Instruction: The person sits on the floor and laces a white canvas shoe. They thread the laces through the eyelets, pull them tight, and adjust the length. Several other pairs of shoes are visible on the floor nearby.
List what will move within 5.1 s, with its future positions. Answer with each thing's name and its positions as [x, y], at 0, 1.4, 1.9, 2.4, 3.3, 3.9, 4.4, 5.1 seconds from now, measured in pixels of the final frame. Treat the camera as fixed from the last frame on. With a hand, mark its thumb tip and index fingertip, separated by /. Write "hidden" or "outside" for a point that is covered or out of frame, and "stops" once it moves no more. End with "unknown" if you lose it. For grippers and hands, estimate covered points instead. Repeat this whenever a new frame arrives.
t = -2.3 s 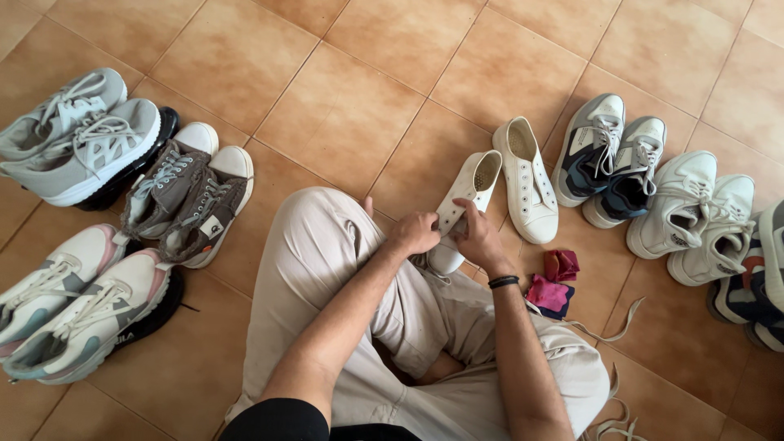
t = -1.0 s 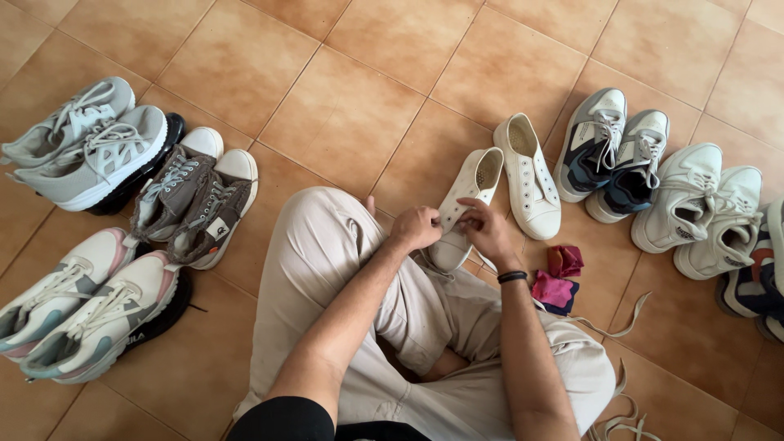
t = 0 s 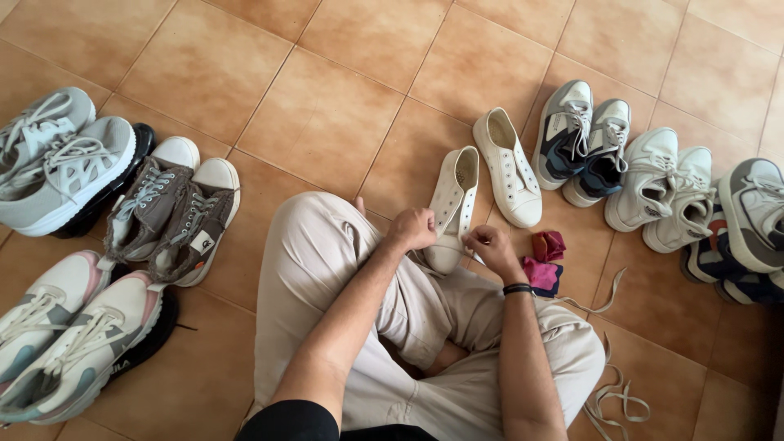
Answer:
white canvas shoe: [452, 208] [456, 295] stops
white shoelace: [463, 251] [511, 278] [620, 317] [696, 349] [713, 368] [781, 405] outside [478, 264]
left hand: [431, 230]/[430, 228] [448, 221]/[444, 232] [605, 358]/[594, 345] [664, 359]/[686, 325] [710, 368]/[718, 359] [776, 426]/[766, 414] outside [400, 150]/[402, 144]
right hand: [464, 237]/[471, 243] [588, 289]/[570, 298] [647, 360]/[618, 346] [693, 352]/[751, 342] [749, 368]/outside [779, 390]/[772, 387] outside [634, 260]/[626, 257]

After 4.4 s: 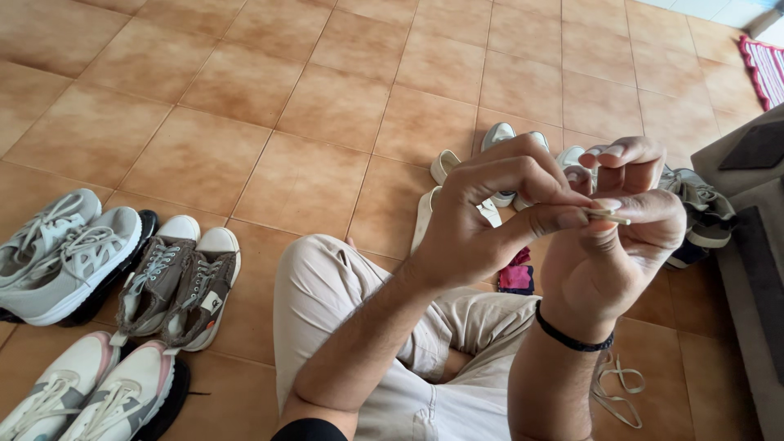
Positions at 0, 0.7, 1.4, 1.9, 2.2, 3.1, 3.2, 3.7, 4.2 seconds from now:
white shoelace: [595, 216] [445, 267] [381, 234] [376, 232] [378, 235] stops
left hand: [587, 218]/[577, 217] [362, 192]/[362, 187] [421, 261]/[408, 247] [417, 257]/[411, 256] stops
right hand: [600, 226]/[601, 218] [554, 231]/[548, 231] [430, 257]/[431, 253] [426, 255]/[424, 251] [426, 256]/[424, 252] [428, 262]/[426, 256] stops

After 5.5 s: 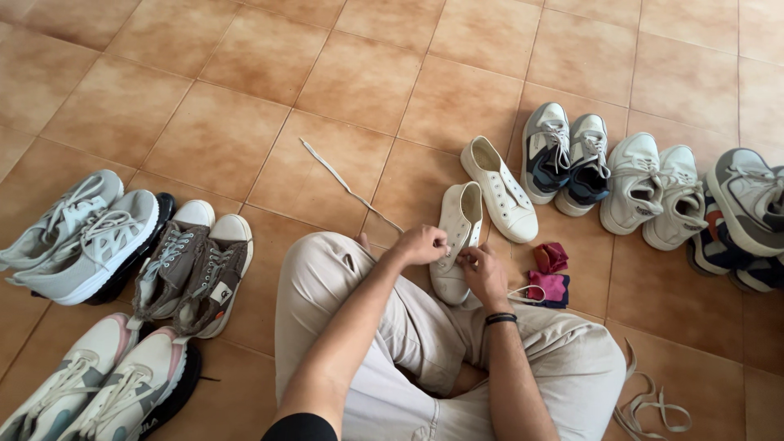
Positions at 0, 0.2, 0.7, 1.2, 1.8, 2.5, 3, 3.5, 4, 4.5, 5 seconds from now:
left hand: [447, 251]/[439, 249] [437, 242]/[429, 241] [444, 236]/[436, 227] [448, 251]/[443, 246] [443, 246]/[432, 243] [447, 249]/[439, 245] [451, 248]/[441, 245] [440, 238]/[435, 233] [448, 245]/[440, 244] [449, 243]/[441, 238] [443, 248]/[434, 241]
right hand: [460, 260]/[462, 254] [459, 261]/[461, 255] [457, 259]/[460, 255] [455, 258]/[464, 257] [469, 257]/[477, 267] [470, 256]/[478, 268] [470, 257]/[478, 266] [471, 256]/[478, 266] [472, 256]/[479, 266] [474, 255]/[480, 263] [489, 249]/[492, 265]

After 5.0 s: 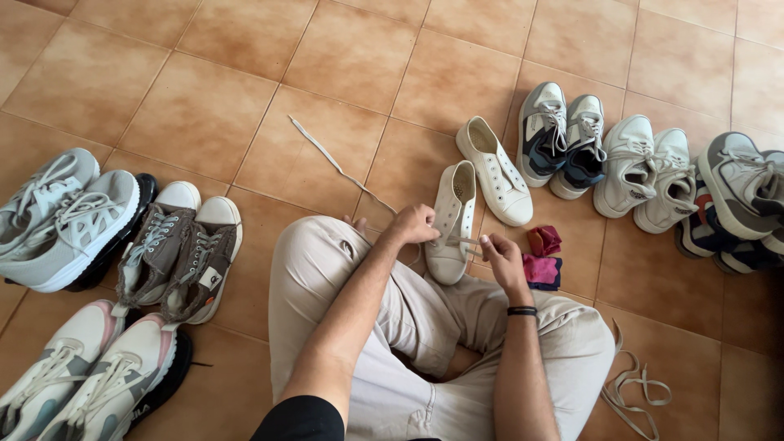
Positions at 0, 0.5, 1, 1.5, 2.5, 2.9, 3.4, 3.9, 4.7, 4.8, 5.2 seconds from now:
left hand: [435, 234]/[426, 227] [440, 235]/[432, 231] [452, 240]/[441, 232] [449, 229]/[434, 229] [443, 236]/[436, 231] [446, 241]/[437, 236] [451, 230]/[438, 228] [448, 235]/[437, 234] stops
right hand: [482, 236]/[484, 253] [477, 239]/[482, 253] [473, 240]/[478, 252] [471, 242]/[476, 249] [483, 237]/[483, 230] [498, 248]/[491, 231] [470, 255]/[480, 233] stops

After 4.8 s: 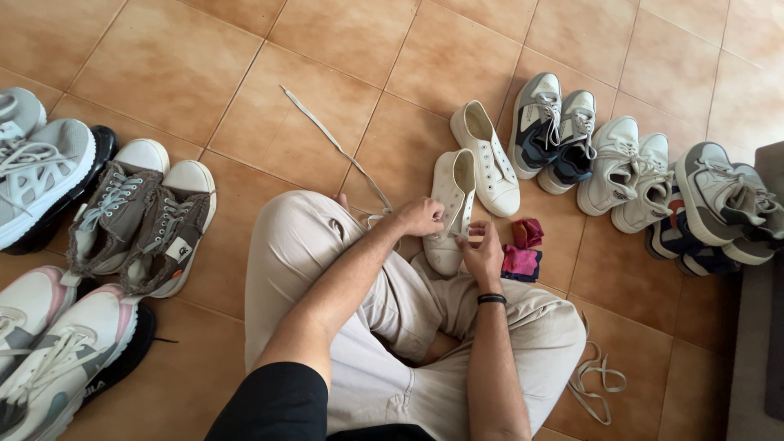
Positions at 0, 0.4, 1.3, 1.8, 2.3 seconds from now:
right hand: [457, 240]/[475, 227] [459, 240]/[474, 227] [460, 228]/[475, 216] [459, 229]/[474, 221] [479, 228]/[484, 221]

